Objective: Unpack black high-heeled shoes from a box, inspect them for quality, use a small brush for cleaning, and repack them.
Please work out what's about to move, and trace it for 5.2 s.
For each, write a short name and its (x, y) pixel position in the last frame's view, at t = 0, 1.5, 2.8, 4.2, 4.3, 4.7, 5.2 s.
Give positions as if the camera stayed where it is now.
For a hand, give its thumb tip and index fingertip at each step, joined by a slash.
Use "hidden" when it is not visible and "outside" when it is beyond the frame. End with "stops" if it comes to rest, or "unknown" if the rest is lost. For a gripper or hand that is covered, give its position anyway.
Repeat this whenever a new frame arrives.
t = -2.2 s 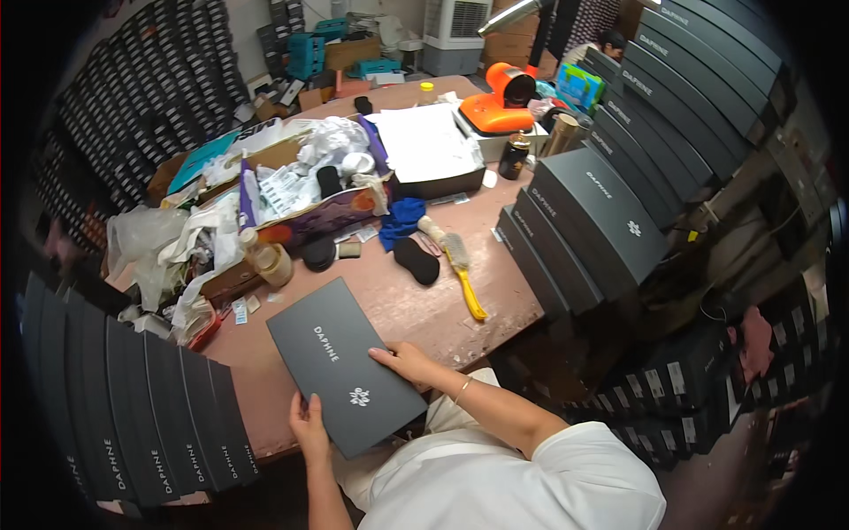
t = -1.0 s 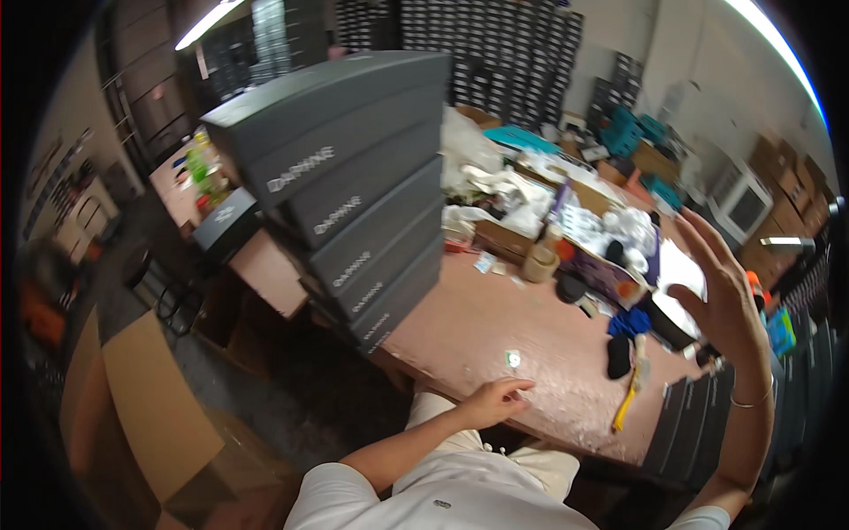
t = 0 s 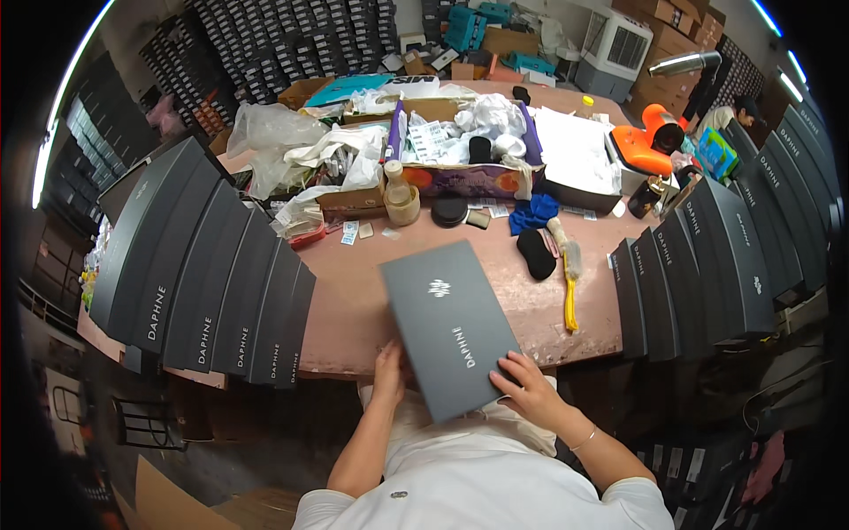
gray shoebox base with white interior: (444, 342) (465, 329) (467, 320) stops
gray Daphne shoebox lid: (451, 329) (353, 337) stops
black high-heeled shoe: hidden hidden (398, 300) (413, 345) (430, 349) (407, 344) (416, 343)
white translucent shoe bag: hidden (453, 322) (391, 347) (352, 321) stops
white oval toe insert: hidden hidden hidden (407, 329) (420, 327) (484, 301) (474, 294)
left hand: (393, 342)/(402, 335) (455, 344)/(456, 334) (372, 351)/(384, 336) (374, 335)/(418, 336) (394, 335)/(431, 330) (368, 334)/(405, 333) (368, 330)/(398, 321)
right hand: (503, 400)/(492, 377) (480, 306)/(484, 294) (467, 327)/(469, 286) (459, 326)/(459, 300) (430, 343)/(424, 331) (471, 327)/(472, 304) (378, 356)/(395, 343)

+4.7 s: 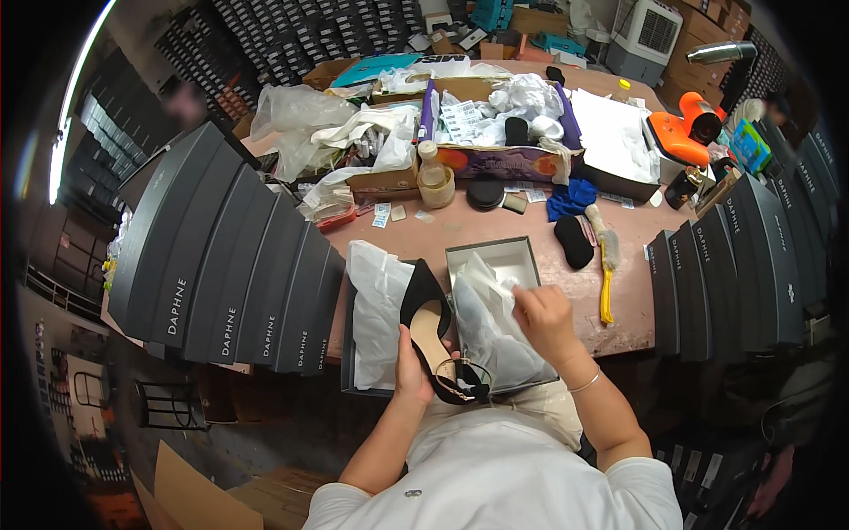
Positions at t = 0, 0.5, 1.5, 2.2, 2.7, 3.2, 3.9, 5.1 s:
black high-heeled shoe: (438, 335) (448, 335) (450, 365) (443, 338) (448, 342) (448, 352) (463, 353) (389, 292)
white translucent shoe bag: (495, 325) (495, 325) (495, 325) (495, 325) (495, 325) (495, 325) (495, 325) (489, 351)
crumpled white paper wad: (508, 284) (508, 284) (508, 284) (508, 284) (508, 284) (509, 257) (463, 328) (389, 280)
white oval toe insert: (517, 291) (508, 285) (508, 285) (501, 246) (444, 340) (448, 342) hidden hidden
left hand: (397, 324)/(435, 324) (397, 322)/(428, 311) (419, 325)/(425, 310) (406, 328)/(446, 322) (450, 351)/(456, 345) (450, 360)/(442, 337) (434, 347)/(469, 356) (434, 305)/(422, 293)
right hand: (504, 319)/(506, 296) (407, 348)/(424, 333) (436, 394)/(424, 373) (507, 253)/(505, 244) (483, 309)/(485, 301) (508, 281)/(512, 257) (448, 343)/(481, 269) (504, 333)/(493, 346)

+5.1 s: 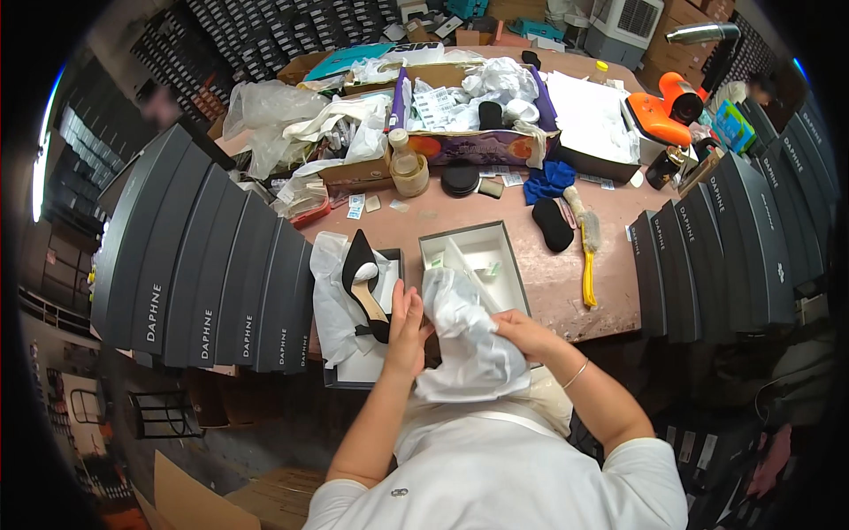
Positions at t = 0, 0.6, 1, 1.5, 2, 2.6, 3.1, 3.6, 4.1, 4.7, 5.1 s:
black high-heeled shoe: (464, 334) (447, 313) (462, 338) (554, 318) (446, 313) (418, 326) (430, 324) (407, 324) (409, 340) (428, 362) (419, 372)
white translucent shoe bag: (468, 341) (429, 328) (415, 361) (401, 269) (485, 339) stops
crumpled white paper wad: hidden hidden hidden (536, 310) (441, 292) (461, 302) (478, 301) stops
white oval toe insert: hidden hidden hidden hidden hidden (410, 308) (424, 307) (481, 293) hidden hidden hidden
left hand: (411, 295)/(400, 283) (348, 320)/(369, 303) (349, 333)/(376, 315) (386, 267)/(358, 233) (412, 299)/(465, 302) (381, 313)/(424, 311) (398, 307)/(435, 301) (372, 311)/(412, 308) (369, 334)/(413, 316) (383, 302)/(399, 299) (377, 327)/(398, 319)
right hand: (484, 320)/(474, 334) (406, 404)/(405, 389) (475, 363)/(464, 335) (596, 350)/(593, 322) (498, 356)/(495, 328) (457, 318)/(456, 307) (449, 326)/(449, 317) (482, 315)/(483, 312) (374, 363)/(390, 330) (377, 355)/(401, 350) (385, 391)/(400, 366)

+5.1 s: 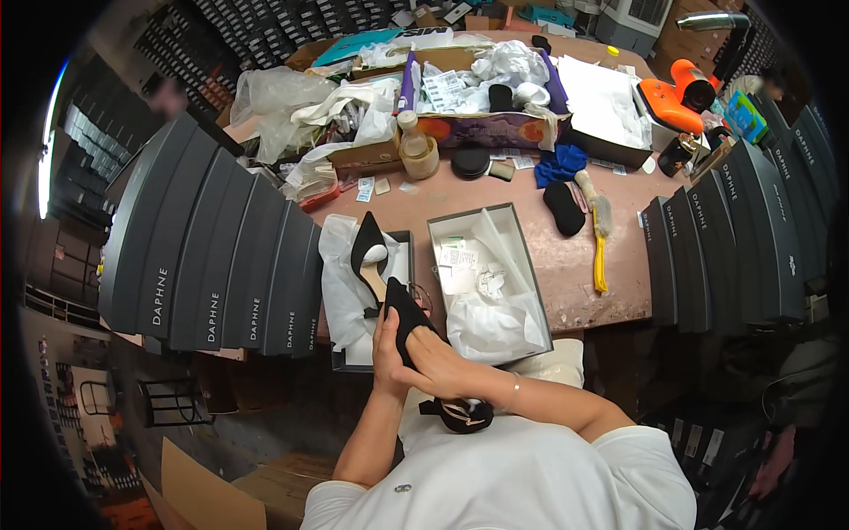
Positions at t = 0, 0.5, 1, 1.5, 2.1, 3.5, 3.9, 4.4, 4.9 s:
black high-heeled shoe: (428, 355) (444, 357) (441, 329) (423, 337) (433, 323) (440, 322) (467, 323) (485, 305) (438, 316)
yellow-handled brush: (601, 244) (601, 244) (601, 244) (601, 244) (601, 244) (601, 244) (601, 244) (621, 238) (481, 261)
crumpled white paper wad: (491, 284) (491, 284) (491, 284) (491, 284) (458, 251) (432, 305) (464, 301) (489, 287) (453, 279)
white oval toe insert: hidden (466, 274) (438, 321) (415, 320) (426, 307) hidden hidden hidden hidden
left hand: (386, 308)/(408, 301) (400, 341)/(454, 339) (395, 315)/(447, 309) (423, 327)/(444, 328) (414, 310)/(452, 317) (418, 316)/(457, 313) (437, 308)/(489, 323) (476, 291)/(487, 300) (438, 309)/(435, 293)
right hand: (393, 374)/(409, 348) (472, 283)/(469, 273) (455, 324)/(450, 318) (482, 276)/(480, 268) (468, 254)/(461, 232) (435, 322)/(426, 285) (458, 317)/(464, 246) (620, 253)/(631, 233) (554, 242)/(536, 216)

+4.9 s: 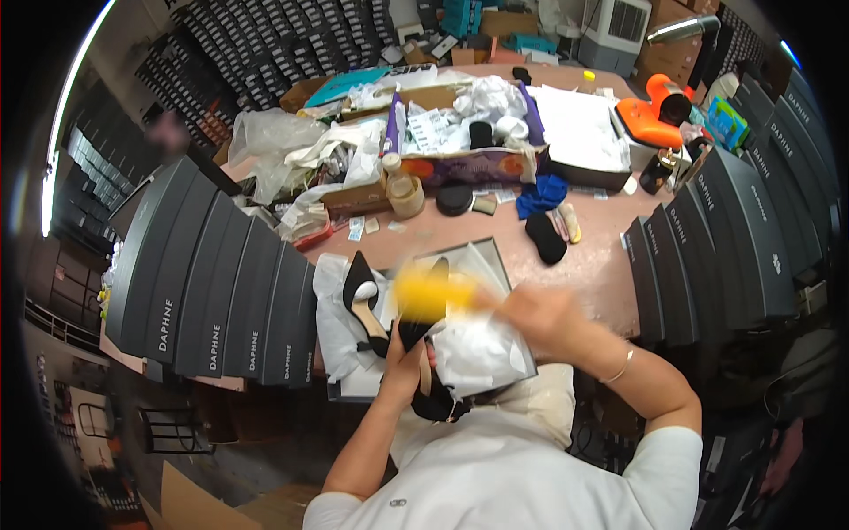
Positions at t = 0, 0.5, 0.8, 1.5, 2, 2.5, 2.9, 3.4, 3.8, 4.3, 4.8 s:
black high-heeled shoe: (363, 305) (363, 305) (363, 305) (363, 305) (367, 306) (335, 282) (357, 304) (406, 368) (400, 365) (385, 300) (385, 300)
black high-heeled shoe: (424, 347) (394, 357) (389, 328) (427, 316) (467, 335) (468, 327) (468, 268) (462, 352) (459, 349) (449, 302) (393, 372)
yellow-handled brush: (458, 294) (434, 332) (415, 395) (580, 294) stops
crumpled white paper wad: (436, 312) (405, 306) (387, 303) (412, 294) (461, 320) (460, 314) hidden hidden hidden (408, 295) (380, 352)
left hand: (424, 341)/(421, 326) (395, 333)/(427, 364) (393, 310)/(421, 307) (423, 307)/(448, 303) (365, 336)/(379, 320) (354, 306)/(360, 290) (365, 318)/(385, 302) (396, 321)/(431, 327) (396, 322)/(431, 328) (351, 330)/(397, 331) (363, 353)/(375, 336)
right hand: (529, 271)/(509, 249) (472, 336)/(444, 324) (468, 364)/(444, 348) (446, 386)/(444, 311) (506, 382)/(481, 346) (494, 339)/(471, 333) (476, 282)/(471, 289) (471, 316)/(440, 322) (467, 317)/(442, 325) (443, 325)/(432, 314) (441, 418)/(423, 357)

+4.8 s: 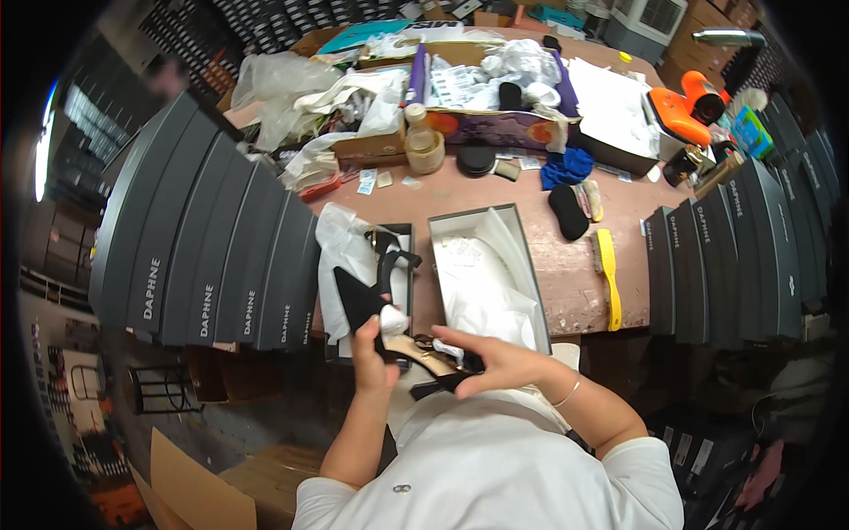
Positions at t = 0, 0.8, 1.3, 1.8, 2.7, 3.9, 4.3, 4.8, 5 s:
black high-heeled shoe: (389, 265) (389, 265) (389, 265) (389, 265) (389, 265) (389, 265) (378, 281) (435, 320) (439, 356)
black high-heeled shoe: (405, 342) (624, 290) (576, 278) (521, 357) (521, 292) (600, 330) (571, 291) hidden hidden
white translucent shoe bag: (501, 322) (498, 336) (492, 239) (503, 232) (526, 284) (601, 327) (573, 291) (562, 280) (562, 280)
left hand: (373, 319)/(386, 300) (479, 340)/(485, 320) (430, 244)/(407, 213) (452, 242)/(452, 232) (531, 368)/(550, 359) (529, 417)/(541, 392) (392, 292)/(374, 279) (429, 352)/(431, 328) (447, 374)/(461, 354)
right hand: (457, 396)/(438, 326) (619, 346)/(595, 302) (587, 334)/(557, 305) (573, 398)/(520, 377) (526, 311)/(512, 285) (590, 330)/(593, 300) (565, 308)/(568, 283) (536, 311)/(540, 255) (496, 368)/(468, 313)

